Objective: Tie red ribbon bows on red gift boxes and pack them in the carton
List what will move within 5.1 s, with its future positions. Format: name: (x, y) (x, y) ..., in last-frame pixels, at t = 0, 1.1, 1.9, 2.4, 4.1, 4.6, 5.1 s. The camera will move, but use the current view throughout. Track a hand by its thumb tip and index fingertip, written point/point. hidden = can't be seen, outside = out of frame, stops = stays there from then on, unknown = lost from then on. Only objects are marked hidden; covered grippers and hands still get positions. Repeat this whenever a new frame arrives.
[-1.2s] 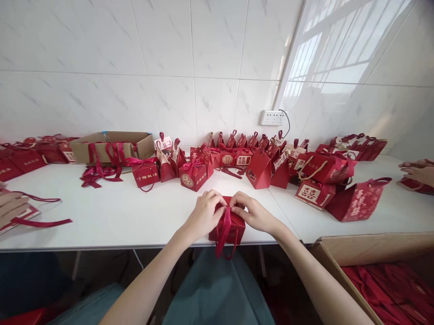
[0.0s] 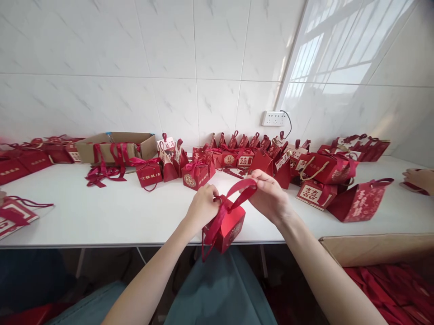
left hand: (215, 199)/(218, 201) (188, 166)/(186, 177) (232, 160)/(232, 147) (232, 151)/(229, 151) (210, 190)/(212, 186) (87, 192)/(124, 202) (201, 187)/(201, 188)
right hand: (255, 183)/(253, 180) (287, 171)/(284, 154) (238, 144)/(238, 148) (233, 138)/(230, 159) unknown

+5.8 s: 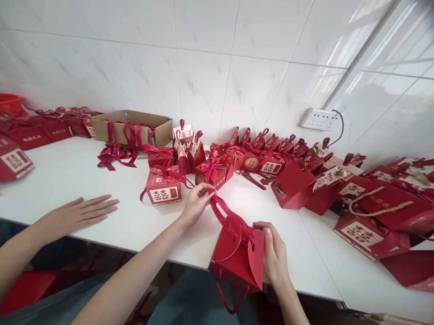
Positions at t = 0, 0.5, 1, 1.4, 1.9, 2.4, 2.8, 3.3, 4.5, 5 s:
red gift box with ribbon: (238, 255) (240, 260) (240, 255) (236, 262) (241, 271) (247, 288) (247, 284) (243, 266) (239, 252) (233, 258)
left hand: (217, 192)/(212, 190) (221, 196)/(217, 195) (218, 198)/(215, 197) (234, 195)/(232, 192) (250, 205)/(247, 201) (257, 216)/(252, 210) (232, 196)/(226, 193) (206, 201)/(198, 200) (220, 226)/(218, 231) (215, 245)/(199, 254)
right hand: (266, 226)/(254, 229) (266, 230)/(253, 232) (272, 225)/(261, 227) (243, 204)/(240, 195) (256, 210)/(247, 204) (277, 200)/(278, 192) (319, 200)/(321, 213) (363, 254)/(369, 247) (284, 260)/(277, 256) (265, 247)/(263, 268)

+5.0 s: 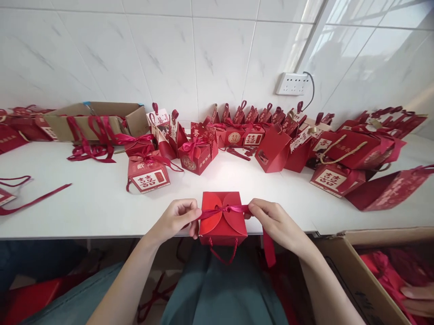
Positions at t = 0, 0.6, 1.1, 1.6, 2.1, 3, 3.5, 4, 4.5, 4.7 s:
red gift box with ribbon: (222, 218) (223, 219) (223, 218) (222, 218) (221, 222) (219, 225) (219, 228) (218, 225) (219, 223) (220, 222)
left hand: (204, 210)/(191, 222) (201, 213)/(189, 223) (199, 212)/(191, 223) (200, 212)/(190, 221) (200, 205)/(186, 217) (201, 200)/(206, 207) (212, 198)/(203, 209) (213, 193)/(209, 195) (208, 205)/(210, 210) (207, 206)/(211, 208)
right hand: (249, 202)/(250, 220) (246, 208)/(249, 222) (250, 211)/(251, 225) (243, 217)/(250, 227) (241, 211)/(238, 219) (219, 203)/(214, 198) (217, 205)/(218, 199) (219, 204)/(224, 194) (221, 204)/(223, 198) (221, 203)/(225, 199)

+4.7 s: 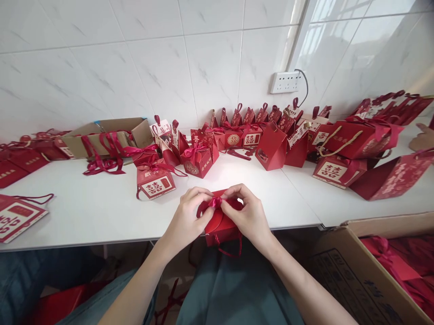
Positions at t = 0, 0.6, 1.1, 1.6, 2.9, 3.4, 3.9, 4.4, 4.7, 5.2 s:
left hand: (210, 206)/(214, 207) (221, 206)/(225, 207) (218, 198)/(224, 207) (217, 199)/(223, 214) (213, 211)/(216, 214) (209, 206)/(209, 218) (207, 207)/(206, 218) (210, 205)/(201, 221) (210, 204)/(203, 219) (211, 208)/(208, 210)
right hand: (222, 202)/(225, 198) (227, 201)/(225, 201) (234, 209)/(228, 210) (230, 205)/(227, 211) (227, 213)/(237, 218) (231, 209)/(242, 216) (237, 209)/(247, 219) (240, 204)/(252, 217) (243, 204)/(253, 216) (212, 199)/(216, 204)

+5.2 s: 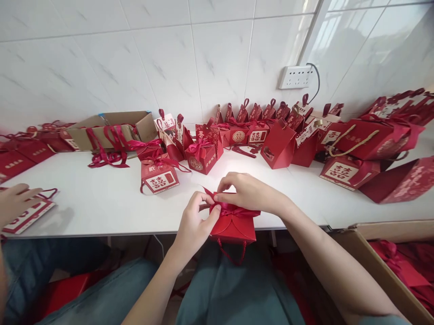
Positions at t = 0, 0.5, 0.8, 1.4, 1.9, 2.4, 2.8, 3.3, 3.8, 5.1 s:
red gift box with ribbon: (233, 219) (233, 215) (231, 213) (232, 216) (232, 215) (232, 215) (232, 213) (232, 213) (232, 214) (228, 208)
left hand: (216, 204)/(213, 206) (216, 204)/(232, 209) (216, 203)/(232, 209) (216, 206)/(238, 205) (218, 206)/(241, 208) (219, 205)/(239, 199) (219, 201)/(233, 184) (206, 195)/(204, 200) (214, 201)/(202, 215) (212, 213)/(205, 197)
right hand: (217, 196)/(221, 200) (235, 181)/(240, 189) (248, 180)/(259, 204) (228, 175)/(232, 181) (227, 173)/(230, 179) (228, 171)/(230, 176) (244, 210)/(243, 196) (244, 194)/(255, 210) (247, 197)/(260, 211) (271, 208)/(265, 195)

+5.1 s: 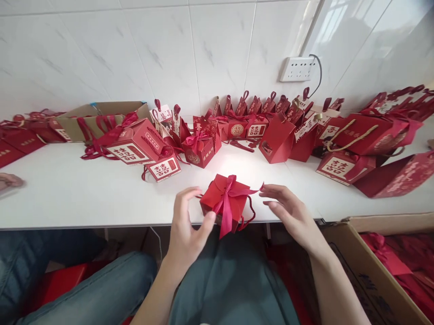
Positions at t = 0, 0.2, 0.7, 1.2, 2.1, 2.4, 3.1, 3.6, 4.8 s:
left hand: (208, 206)/(201, 190) (211, 207)/(210, 200) (197, 197)/(201, 194) (201, 192)/(202, 196) (205, 197)/(204, 192) (203, 197)/(203, 196) (203, 200)/(205, 203) (198, 196)/(206, 198) (219, 198)/(216, 201)
right hand: (267, 202)/(261, 189) (241, 215)/(247, 178) (233, 220)/(233, 199) (218, 222)/(213, 219) (226, 222)/(219, 220) (226, 222)/(218, 221) (225, 222)/(218, 221) (227, 223)/(216, 222) (235, 244)/(233, 232)

